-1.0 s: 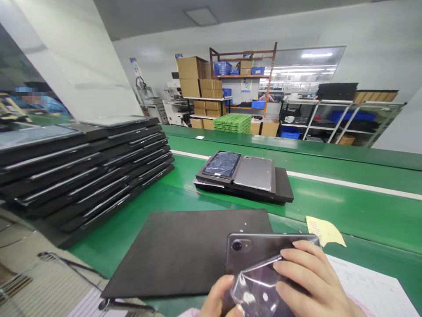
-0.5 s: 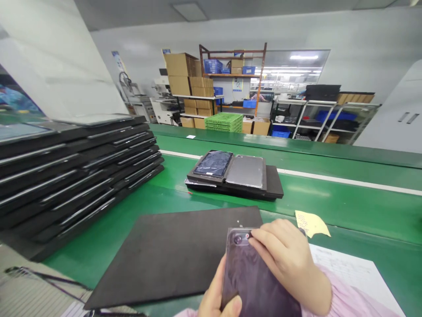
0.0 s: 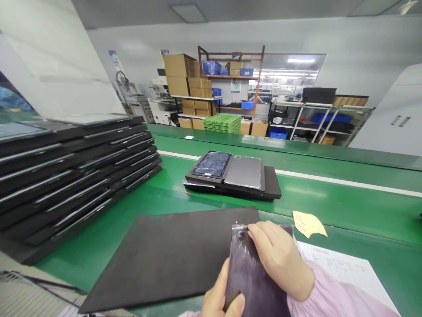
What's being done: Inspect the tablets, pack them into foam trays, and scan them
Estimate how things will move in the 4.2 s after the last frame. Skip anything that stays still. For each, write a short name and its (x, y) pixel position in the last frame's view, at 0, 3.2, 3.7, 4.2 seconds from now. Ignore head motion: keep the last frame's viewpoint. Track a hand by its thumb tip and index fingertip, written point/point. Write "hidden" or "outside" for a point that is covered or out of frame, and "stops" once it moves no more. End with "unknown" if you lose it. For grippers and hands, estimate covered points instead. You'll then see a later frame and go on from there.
dark gray tablet: (260, 282) (257, 275) (263, 278) (257, 273)
right hand: (255, 234)/(247, 229) (281, 230)/(279, 212) (302, 257)/(307, 277) (291, 242)/(282, 221)

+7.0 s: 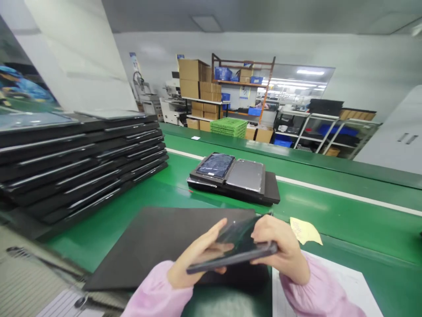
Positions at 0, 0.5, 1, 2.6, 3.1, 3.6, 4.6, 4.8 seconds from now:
dark gray tablet: (234, 245) (248, 248) (243, 242) (235, 254) (241, 256) (242, 259) stops
clear plastic sleeve: (234, 244) (248, 246) (243, 241) (233, 252) (240, 254) (240, 257) stops
left hand: (221, 229)/(231, 229) (210, 234)/(226, 238) (220, 229)/(223, 230) unknown
right hand: (252, 262)/(254, 243) (276, 259)/(279, 247) (266, 261)/(267, 252) (240, 236)/(245, 204) (246, 248)/(245, 205) (253, 234)/(250, 206) (268, 213)/(265, 202) (265, 210)/(263, 205)

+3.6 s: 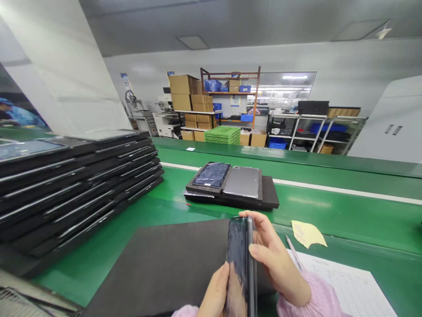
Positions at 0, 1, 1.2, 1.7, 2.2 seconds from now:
dark gray tablet: (242, 273) (241, 273) (241, 274) (237, 264) (252, 276)
clear plastic sleeve: (240, 271) (241, 272) (241, 274) (236, 300) (222, 275)
left hand: (230, 257)/(243, 258) (218, 279)/(224, 263) (220, 286)/(225, 266) (219, 280)/(221, 270) (227, 251)/(230, 249)
right hand: (249, 246)/(244, 215) (263, 221)/(260, 209) (261, 218)/(259, 212) (257, 309)/(240, 296) (234, 210)/(229, 202)

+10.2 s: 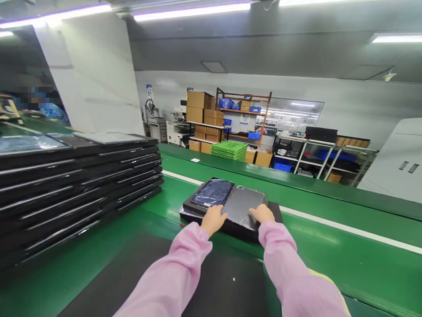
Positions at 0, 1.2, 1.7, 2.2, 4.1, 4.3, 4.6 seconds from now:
gray tablet in clear plastic sleeve: (243, 207) outside outside outside outside outside outside
left hand: (226, 214)/(222, 209) outside outside outside (212, 291)/(225, 294) (225, 286)/(235, 284) (227, 279)/(234, 279)

